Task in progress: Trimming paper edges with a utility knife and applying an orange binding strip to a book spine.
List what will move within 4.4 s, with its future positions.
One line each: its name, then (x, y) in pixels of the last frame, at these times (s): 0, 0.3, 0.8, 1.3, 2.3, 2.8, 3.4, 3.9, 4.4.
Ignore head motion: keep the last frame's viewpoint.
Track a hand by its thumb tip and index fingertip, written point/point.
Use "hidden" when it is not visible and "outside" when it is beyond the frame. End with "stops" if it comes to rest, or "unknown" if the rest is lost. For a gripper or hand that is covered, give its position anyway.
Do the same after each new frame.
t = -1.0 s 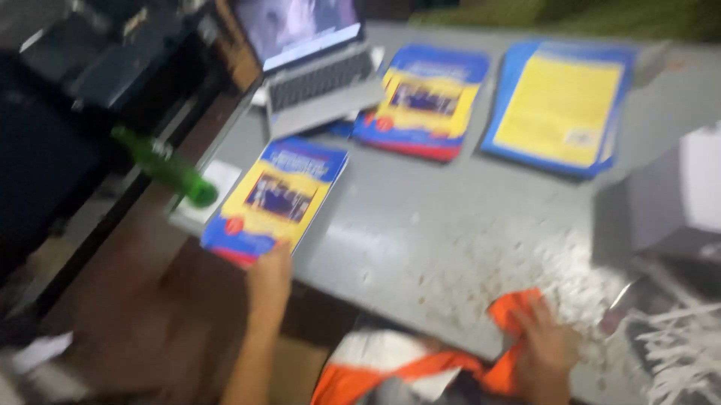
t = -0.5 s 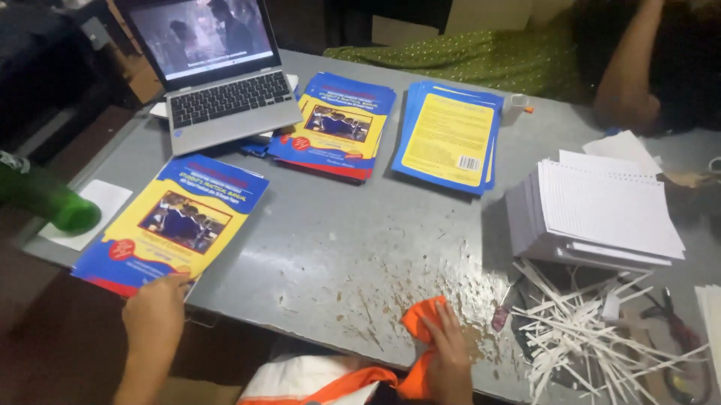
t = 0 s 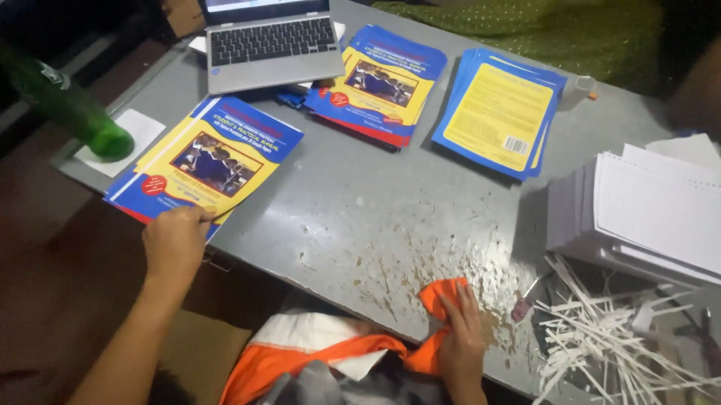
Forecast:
book cover sheet with blue-yellow front and white back: (208, 166) (210, 158) (303, 138) (385, 229) (381, 229) (395, 237) stops
orange cloth: (444, 309) (444, 309) (446, 307) (449, 318) (454, 262) (412, 347) (412, 347) (412, 347) (410, 353)
left hand: (206, 218)/(208, 212) (194, 208)/(184, 206) (201, 181)/(179, 156) (318, 219)/(315, 205) (360, 261)/(357, 230) (365, 259)/(366, 229) (366, 261)/(367, 231) (402, 329)/(415, 305) (398, 379)/(416, 376)
right hand: (458, 330)/(441, 294) (457, 324)/(444, 294) (457, 314)/(447, 297) (467, 321)/(459, 306) (438, 283)/(447, 259) (515, 308)/(529, 304) (519, 312)/(525, 310) (516, 309)/(518, 301) (522, 311)/(522, 309)

